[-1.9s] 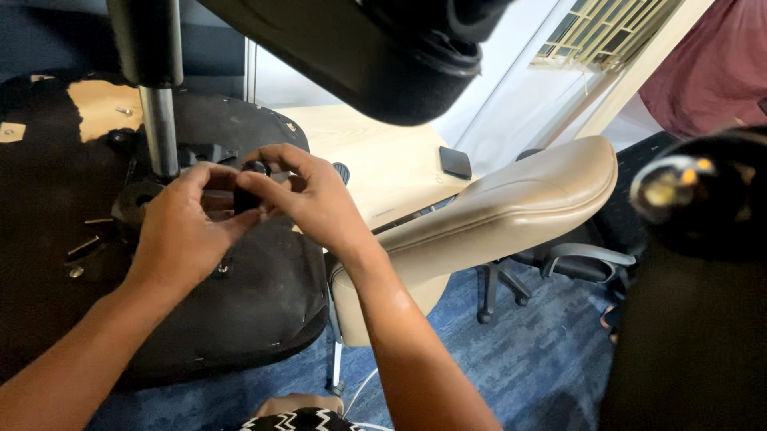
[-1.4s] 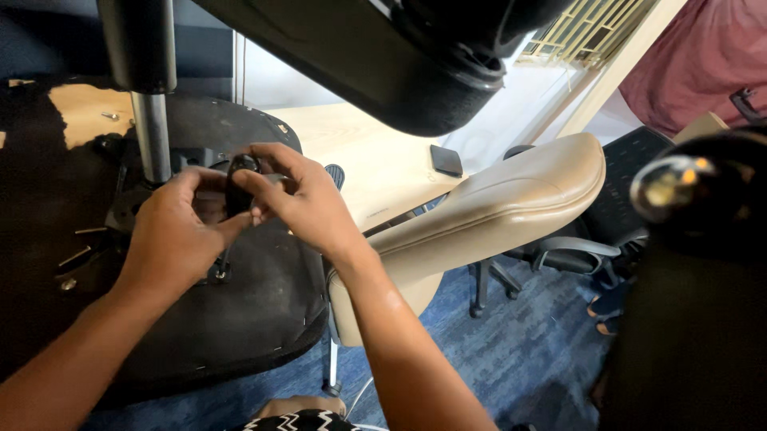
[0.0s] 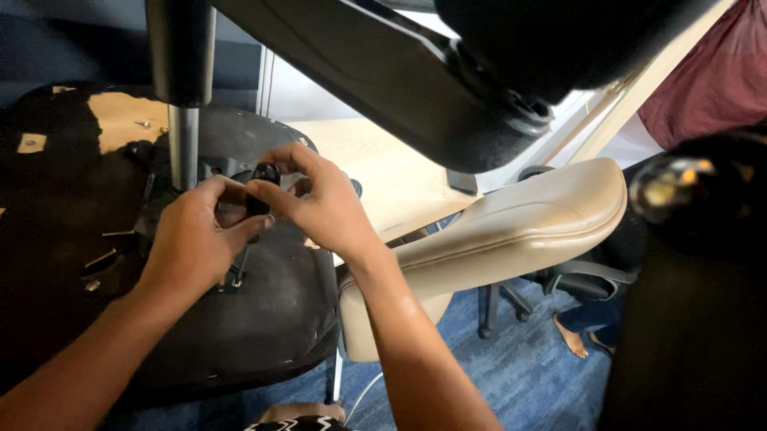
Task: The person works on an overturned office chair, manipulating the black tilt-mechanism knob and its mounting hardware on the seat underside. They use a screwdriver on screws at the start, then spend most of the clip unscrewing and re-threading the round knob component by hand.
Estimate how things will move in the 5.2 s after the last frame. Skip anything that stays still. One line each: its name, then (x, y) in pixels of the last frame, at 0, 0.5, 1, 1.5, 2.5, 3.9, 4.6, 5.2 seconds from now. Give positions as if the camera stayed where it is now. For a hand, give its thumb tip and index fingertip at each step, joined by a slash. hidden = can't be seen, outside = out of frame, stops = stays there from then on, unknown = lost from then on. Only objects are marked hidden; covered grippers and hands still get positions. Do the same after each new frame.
left hand: (266, 225)/(247, 203) (267, 221)/(250, 194) (267, 220)/(245, 179) (270, 219)/(244, 182) (274, 228)/(254, 178) (269, 232)/(253, 180) (264, 227)/(247, 180) (265, 229)/(245, 180)
right hand: (256, 187)/(266, 161) (255, 182)/(272, 164) (252, 187)/(264, 155) (254, 185)/(274, 163) (255, 185)/(270, 167) (252, 192)/(283, 175) (257, 191)/(265, 161) (248, 194)/(242, 167)

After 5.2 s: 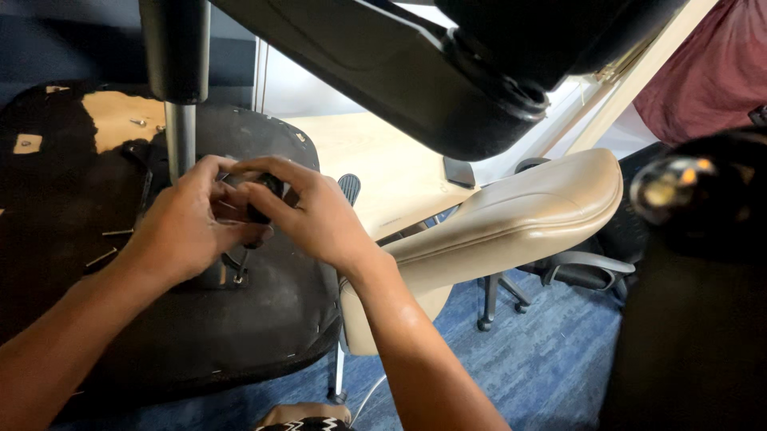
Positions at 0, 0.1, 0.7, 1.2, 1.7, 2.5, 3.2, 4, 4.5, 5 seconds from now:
black-handled screwdriver: (258, 214) (257, 215) (259, 218) (254, 220) (250, 221) (251, 218) (246, 221) (245, 225) stops
left hand: (264, 228)/(243, 179) (266, 226)/(244, 171) (262, 227)/(246, 178) (265, 234)/(240, 177) (256, 236)/(227, 180) (252, 232)/(243, 213) (257, 241)/(256, 229) (255, 239)/(243, 213) (256, 238)/(241, 217) (261, 242)/(250, 192)
right hand: (246, 193)/(239, 166) (242, 188)/(234, 164) (238, 193)/(233, 162) (239, 201)/(258, 187) (228, 205)/(255, 188) (238, 201)/(240, 170) (238, 202)/(224, 186) (232, 206)/(240, 193) (241, 213)/(273, 198) (235, 201)/(260, 189)

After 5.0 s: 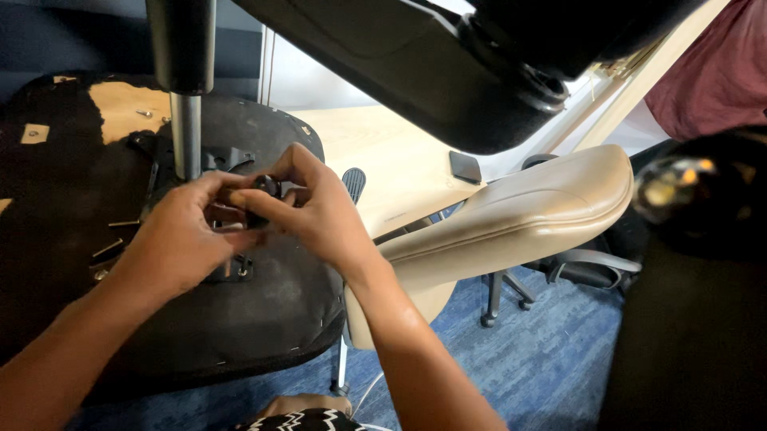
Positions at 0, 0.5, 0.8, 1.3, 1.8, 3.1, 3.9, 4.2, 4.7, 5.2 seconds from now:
black-handled screwdriver: (255, 219) (256, 213) (254, 214) (258, 213) (258, 212) (259, 222) (256, 215) (260, 222) (261, 225) (267, 229)
left hand: (265, 237)/(255, 187) (266, 236)/(254, 196) (262, 229)/(242, 184) (270, 228)/(230, 177) (261, 233)/(243, 185) (267, 235)/(246, 186) (269, 233)/(265, 228) (264, 240)/(252, 219) (272, 244)/(254, 229) (274, 249)/(262, 224)
right hand: (240, 195)/(265, 184) (251, 187)/(257, 176) (243, 190)/(262, 169) (255, 184)/(269, 177) (258, 188)/(253, 172) (246, 202)/(266, 186) (262, 196)/(244, 169) (244, 200)/(281, 186) (248, 201)/(270, 187) (259, 213)/(262, 188)

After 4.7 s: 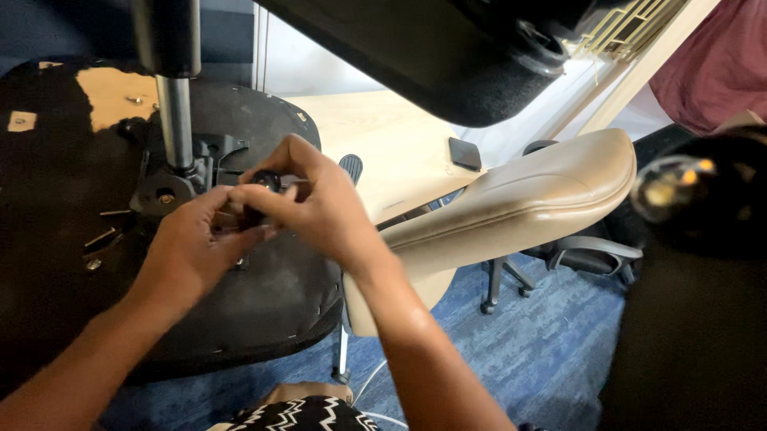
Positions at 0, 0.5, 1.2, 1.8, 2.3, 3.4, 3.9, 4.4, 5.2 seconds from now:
black-handled screwdriver: (254, 217) (260, 221) (256, 214) (248, 222) (252, 218) (236, 205) (241, 203) (236, 211) (237, 212)
left hand: (267, 236)/(248, 221) (268, 241)/(256, 216) (258, 227)/(255, 211) (254, 231)/(234, 187) (253, 223)/(227, 180) (233, 195)/(231, 169) (235, 197)/(237, 169) (236, 193)/(228, 149) (245, 204)/(235, 164)
right hand: (237, 192)/(261, 178) (250, 204)/(253, 179) (240, 186)/(259, 170) (239, 196)/(256, 178) (244, 203)/(269, 170) (227, 213)/(235, 183) (224, 217)/(229, 195) (216, 228)/(232, 210) (225, 219)/(228, 201)

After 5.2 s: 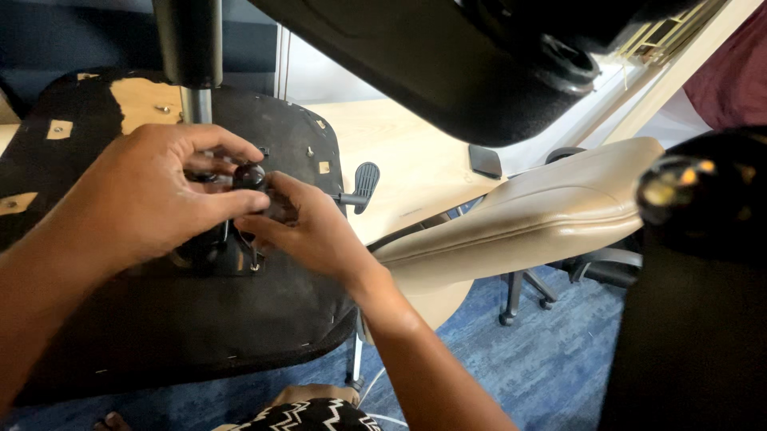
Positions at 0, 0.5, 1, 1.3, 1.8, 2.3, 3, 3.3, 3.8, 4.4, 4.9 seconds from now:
left hand: (258, 205)/(250, 165) (250, 192)/(269, 162) (258, 198)/(258, 150) (249, 199)/(238, 171) (263, 197)/(251, 172) (273, 204)/(258, 171) (254, 189)/(270, 164) (264, 202)/(257, 176) (273, 192)/(261, 157) (263, 199)/(256, 163) (260, 187)/(276, 151)
right hand: (238, 218)/(242, 201) (239, 221)/(235, 194) (245, 226)/(239, 196) (232, 230)/(255, 200) (232, 225)/(265, 193) (233, 229)/(261, 201) (246, 232)/(252, 206) (239, 225)/(250, 200) (233, 224)/(245, 204) (239, 221)/(254, 195) (244, 229)/(249, 207)

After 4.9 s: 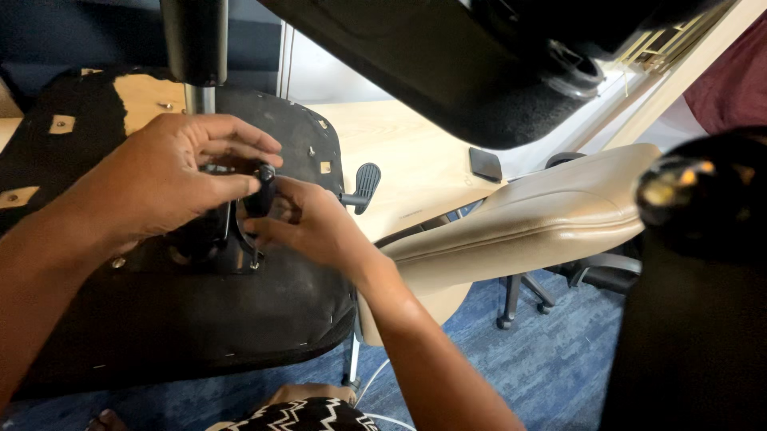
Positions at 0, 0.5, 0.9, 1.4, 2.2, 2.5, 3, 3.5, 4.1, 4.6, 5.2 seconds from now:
left hand: (265, 185)/(281, 150) (266, 184)/(283, 157) (259, 193)/(257, 169) (267, 189)/(253, 165) (255, 183)/(269, 154) (256, 180)/(248, 142) (260, 184)/(226, 157) (261, 192)/(259, 149) (262, 183)/(244, 156) (251, 180)/(262, 156) (251, 188)/(224, 162)
right hand: (248, 227)/(253, 205) (244, 220)/(249, 193) (231, 226)/(254, 183) (236, 228)/(265, 188) (256, 212)/(265, 167) (231, 217)/(256, 188) (231, 223)/(253, 195) (238, 223)/(251, 192) (237, 223)/(261, 195) (246, 217)/(257, 178) (242, 211)/(253, 183)

